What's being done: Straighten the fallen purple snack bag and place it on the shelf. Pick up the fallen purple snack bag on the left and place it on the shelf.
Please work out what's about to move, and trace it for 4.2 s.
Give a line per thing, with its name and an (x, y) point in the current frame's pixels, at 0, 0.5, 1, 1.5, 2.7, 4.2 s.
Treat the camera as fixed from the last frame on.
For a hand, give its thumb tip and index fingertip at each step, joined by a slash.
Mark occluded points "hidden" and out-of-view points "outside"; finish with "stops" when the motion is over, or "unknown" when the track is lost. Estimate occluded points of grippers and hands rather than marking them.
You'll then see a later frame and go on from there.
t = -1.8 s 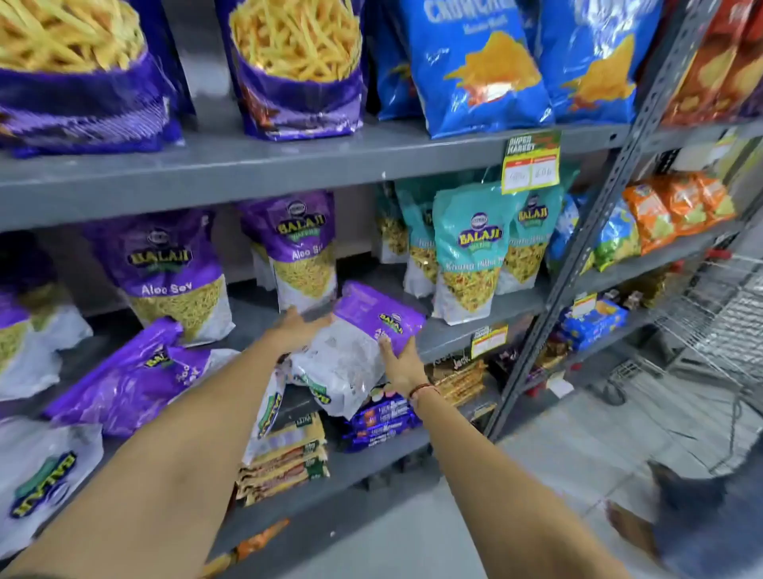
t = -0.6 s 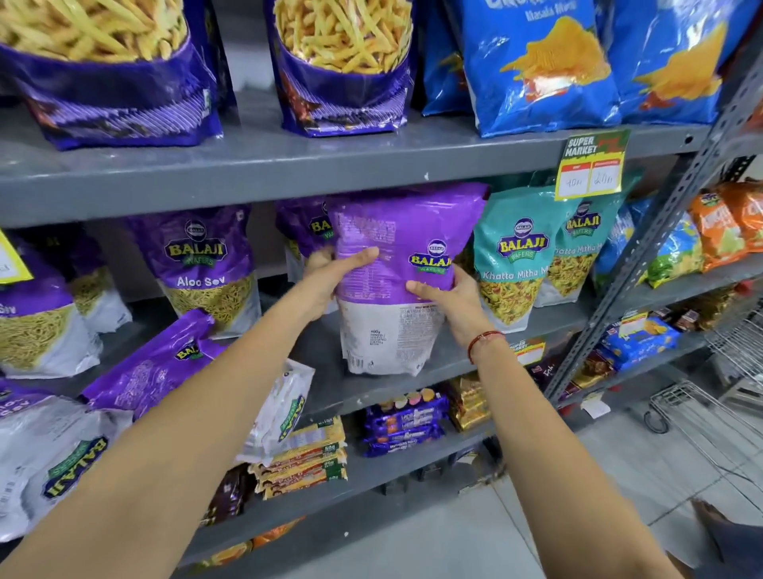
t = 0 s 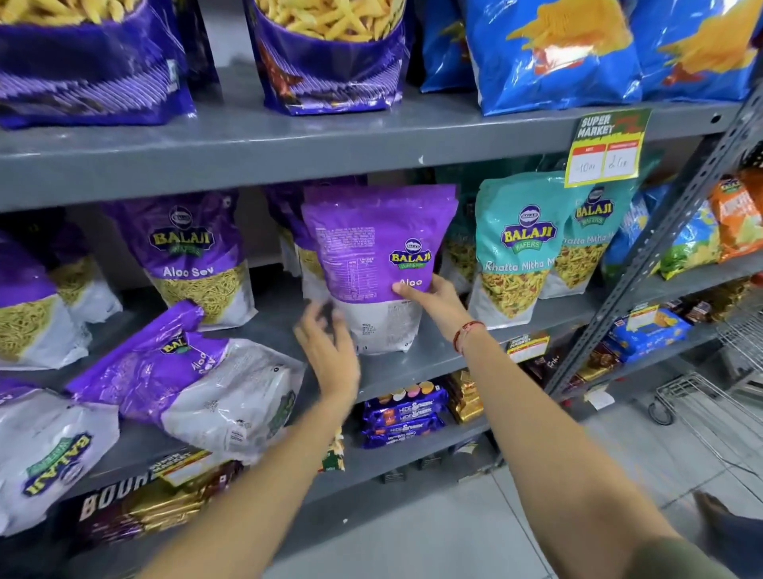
purple Balaji Aloo Sev bag: (379, 269) (372, 263) (360, 262) (362, 271) (368, 271) (368, 271)
purple Balaji Aloo Sev bag: (197, 384) (197, 384) (197, 384) (197, 384) (196, 393) (148, 329)
left hand: (340, 315)/(323, 302) (393, 334)/(368, 318) (339, 331)/(331, 308) (356, 327)/(339, 314) (209, 405)/(175, 391) (132, 317)/(127, 293)
right hand: (392, 291)/(399, 279) (367, 289)/(387, 317) (379, 324)/(395, 284) (373, 328)/(395, 301) (250, 367)/(279, 345) (179, 301)/(186, 274)

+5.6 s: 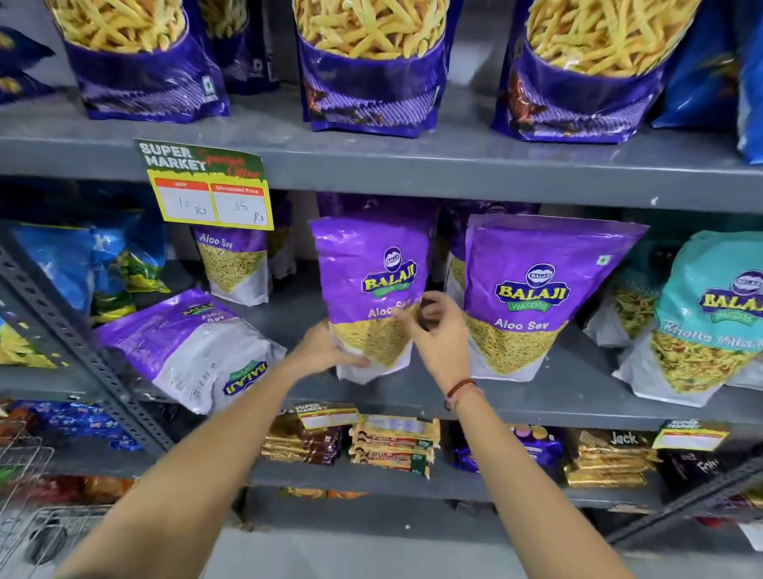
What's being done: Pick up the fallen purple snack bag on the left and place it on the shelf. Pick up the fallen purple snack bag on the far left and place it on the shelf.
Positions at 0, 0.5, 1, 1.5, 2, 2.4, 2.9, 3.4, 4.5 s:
purple Balaji Aloo Sev bag: (191, 349) (191, 349) (191, 349) (191, 349) (191, 349) (191, 349) (195, 349) (205, 366) (196, 287)
left hand: (369, 365)/(360, 335) (352, 351)/(329, 316) (353, 349)/(331, 315) (320, 240)/(324, 239) (341, 316)/(334, 289) (280, 307)/(268, 296) (200, 348)/(176, 390) (201, 360)/(212, 373) (136, 239)/(144, 237)
right hand: (393, 311)/(419, 300) (379, 348)/(393, 313) (380, 344)/(394, 313) (418, 250)/(419, 248) (381, 334)/(394, 313) (382, 345)/(397, 348) (236, 318)/(269, 331) (229, 317)/(237, 352) (221, 247)/(234, 223)

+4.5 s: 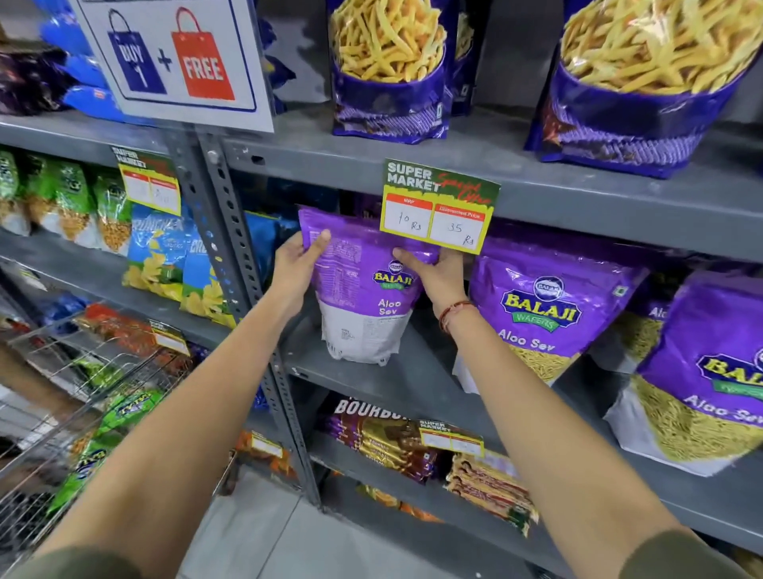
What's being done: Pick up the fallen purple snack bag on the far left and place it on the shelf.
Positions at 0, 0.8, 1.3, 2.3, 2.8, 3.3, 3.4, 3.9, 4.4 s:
purple Balaji Aloo Sev bag: (542, 316) (542, 316) (542, 316) (542, 316) (542, 316) (542, 316) (542, 316) (530, 321) (523, 319)
purple Balaji Aloo Sev bag: (364, 286) (370, 284) (359, 280) stops
left hand: (329, 236)/(335, 236) (403, 360)/(358, 333) (352, 352)/(357, 322) (341, 346)/(333, 327) (345, 347)/(338, 331) (340, 344)/(320, 328) (367, 353)/(357, 340) (493, 376)/(472, 341) (510, 401)/(484, 380)
right hand: (395, 255)/(410, 234) (364, 305)/(385, 307) (381, 333)/(414, 304) (355, 339)/(375, 328) (370, 347)/(381, 347) (385, 357)/(401, 347) (410, 366)/(421, 364) (510, 384)/(545, 366) (560, 411)/(586, 399)

